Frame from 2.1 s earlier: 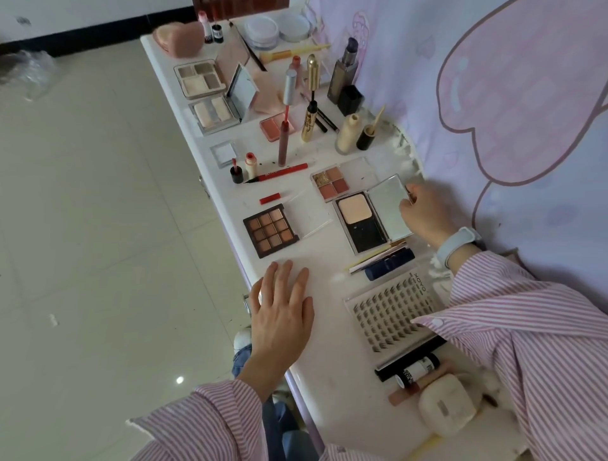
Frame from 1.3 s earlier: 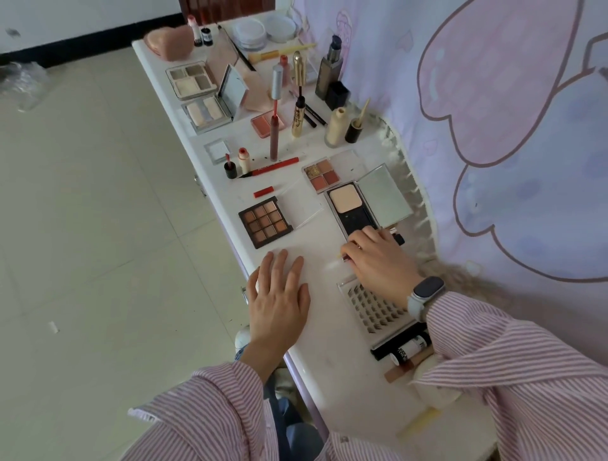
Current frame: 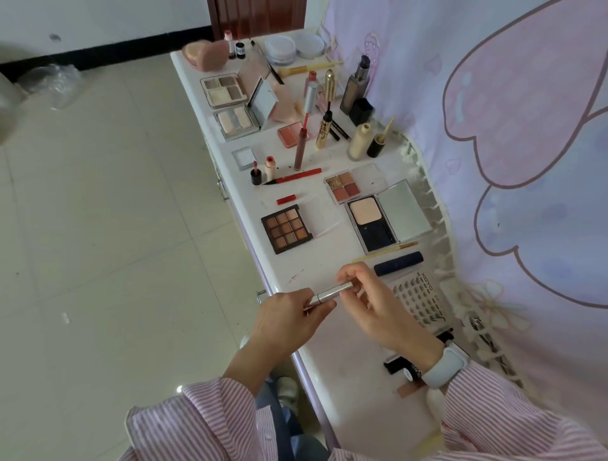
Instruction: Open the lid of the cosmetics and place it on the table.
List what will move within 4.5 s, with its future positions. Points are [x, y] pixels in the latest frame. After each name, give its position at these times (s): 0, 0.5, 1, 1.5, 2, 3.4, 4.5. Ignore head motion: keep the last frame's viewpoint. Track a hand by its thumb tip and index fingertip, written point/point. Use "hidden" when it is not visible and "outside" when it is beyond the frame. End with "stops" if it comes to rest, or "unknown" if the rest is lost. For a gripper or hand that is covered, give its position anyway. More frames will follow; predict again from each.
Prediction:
silver mascara tube: [316, 299] [312, 298] [298, 287] [246, 247] [297, 254] [302, 253] [302, 253]
silver-handled mascara wand: [343, 287] [339, 287] [353, 274] [385, 240] [328, 247] [320, 249] [320, 249]
thin yellow makeup brush: [384, 252] [384, 252] [384, 252] [384, 252] [384, 252] [378, 257] [326, 266]
left hand: [332, 297]/[304, 312] [324, 296]/[315, 291] [305, 285]/[303, 281] [256, 255]/[264, 263] [304, 258]/[302, 248] [303, 290]/[281, 266] [302, 302]/[288, 280]
right hand: [335, 286]/[333, 279] [342, 268]/[336, 258] [364, 261]/[356, 265] [387, 255]/[378, 243] [319, 256]/[321, 247] [345, 280]/[339, 277] [369, 278]/[361, 264]

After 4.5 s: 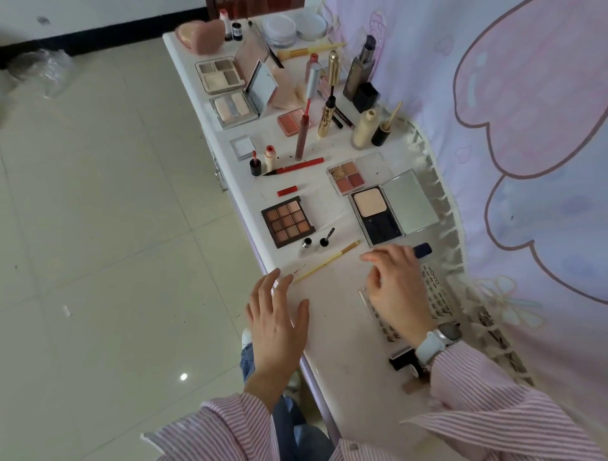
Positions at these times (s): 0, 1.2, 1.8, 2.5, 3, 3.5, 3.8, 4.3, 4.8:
navy lipstick base: hidden [316, 314] [299, 299] [325, 279] stops
navy lipstick cap: [422, 250] [339, 302] [378, 264] [355, 271] [344, 268] stops
clear false eyelash box: [413, 300] [413, 300] [413, 300] [413, 300] [413, 300] [404, 317] [379, 340] [317, 430] outside
left hand: [304, 298]/[290, 275] [328, 316]/[323, 297] [315, 301]/[309, 299] [330, 285]/[322, 271] [330, 284]/[307, 258] [321, 333]/[304, 299] [298, 336]/[294, 315] [281, 394]/[289, 385] outside/[320, 438]
right hand: [374, 273]/[366, 258] [324, 294]/[324, 294] [383, 257]/[377, 259] [350, 281]/[351, 264] [360, 277]/[362, 247] [348, 325]/[370, 274] [329, 343]/[362, 294] [302, 428]/[318, 368] [266, 449]/[325, 351]

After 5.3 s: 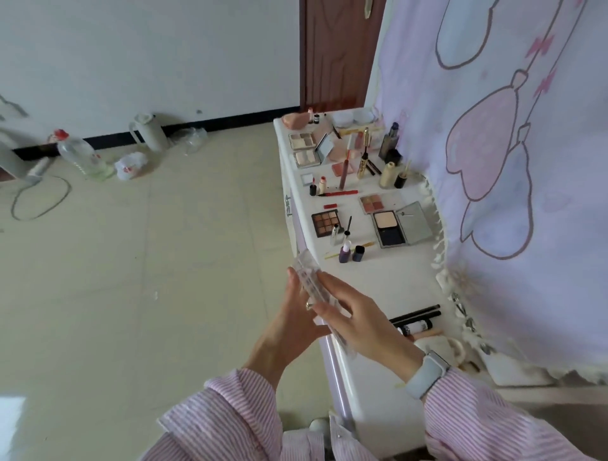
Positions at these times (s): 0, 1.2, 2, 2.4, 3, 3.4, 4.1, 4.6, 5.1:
clear false eyelash box: [321, 297] [359, 326] [343, 248] [352, 197] [362, 180] [356, 182] [369, 220] [370, 242] [374, 278]
left hand: [305, 266]/[333, 274] [328, 270]/[314, 258] [299, 194]/[305, 210] [303, 173]/[284, 179] [309, 161]/[300, 130] [338, 181]/[297, 111] [332, 257]/[355, 221] [314, 270]/[344, 236] [319, 287]/[345, 261]
right hand: [313, 301]/[311, 274] [338, 303]/[323, 282] [344, 238]/[322, 228] [362, 186]/[356, 170] [377, 176]/[360, 178] [370, 181]/[353, 184] [384, 179]/[339, 194] [368, 218]/[336, 231] [366, 262]/[340, 260]

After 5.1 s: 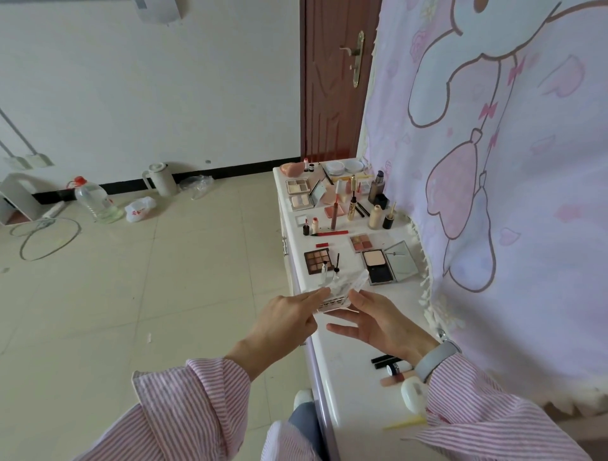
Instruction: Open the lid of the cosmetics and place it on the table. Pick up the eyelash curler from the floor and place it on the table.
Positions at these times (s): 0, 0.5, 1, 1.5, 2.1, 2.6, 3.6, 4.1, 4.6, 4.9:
clear false eyelash box: [336, 295] [338, 324] [347, 355] [348, 357] [392, 325] [381, 320] stops
left hand: [304, 317]/[328, 291] [312, 302]/[332, 287] [305, 297]/[318, 275] [308, 339]/[293, 321] [323, 301]/[316, 288] [300, 272]/[308, 268] [306, 301]/[298, 290] [211, 362]/[214, 356] [155, 354]/[158, 351] [188, 358]/[184, 350]
right hand: [344, 289]/[324, 291] [356, 309]/[364, 276] [369, 310]/[365, 315] [389, 341]/[383, 339] [434, 325]/[429, 324] [414, 322]/[412, 318] [414, 337]/[418, 328] [281, 344]/[270, 342] [231, 339]/[228, 340] [235, 342]/[235, 340]

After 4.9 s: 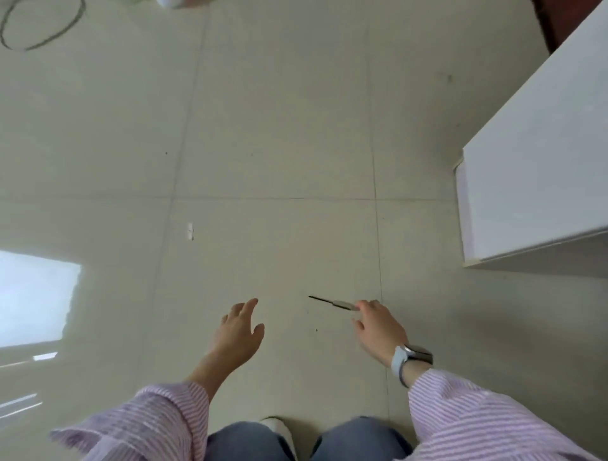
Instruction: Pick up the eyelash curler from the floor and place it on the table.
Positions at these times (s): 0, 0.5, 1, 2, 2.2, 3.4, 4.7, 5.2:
silver-handled mascara wand: [337, 303] [353, 306] hidden hidden hidden hidden hidden hidden
left hand: [259, 324]/[251, 298] [278, 311]/[270, 289] [539, 373]/[507, 313] unknown

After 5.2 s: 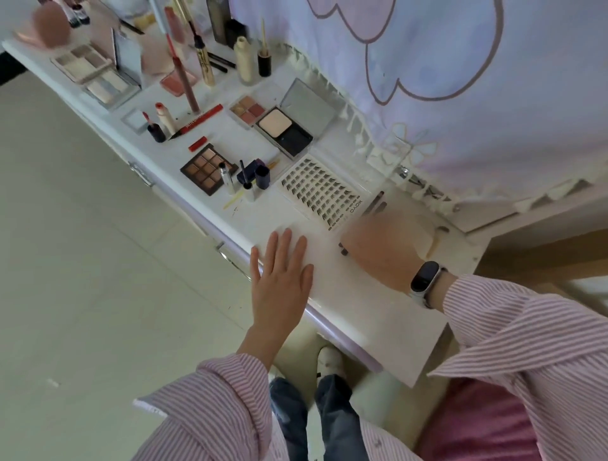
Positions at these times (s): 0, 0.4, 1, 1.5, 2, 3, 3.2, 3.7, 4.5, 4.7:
black eyeliner pen: [372, 219] [370, 220] [372, 253] [334, 232] [323, 223] stops
short black eyeliner cap: hidden hidden [344, 277] [277, 258] [282, 230] [300, 222] stops
slim black makeup pencil: [368, 209] [368, 209] [368, 209] [368, 209] [368, 209] [372, 222] [369, 211] [337, 222] [261, 254] [273, 245]
slim black pencil cap: hidden hidden hidden hidden hidden hidden hidden [349, 205] [322, 219] [297, 233]
left hand: [306, 265]/[298, 244] [311, 256]/[299, 237] [350, 268]/[347, 265] [279, 251]/[275, 253] [285, 232]/[274, 231] [312, 261]/[296, 244] [310, 257]/[296, 242] [323, 237]/[320, 237] [262, 267]/[272, 259] [274, 245]/[277, 243]
right hand: [368, 224]/[361, 238] [358, 224]/[350, 224] [370, 240]/[372, 244] [330, 251]/[338, 245] [353, 240]/[347, 235] [361, 230]/[353, 243] [357, 212]/[345, 223] [338, 205]/[341, 209] [330, 229]/[330, 223] [304, 243]/[309, 243]

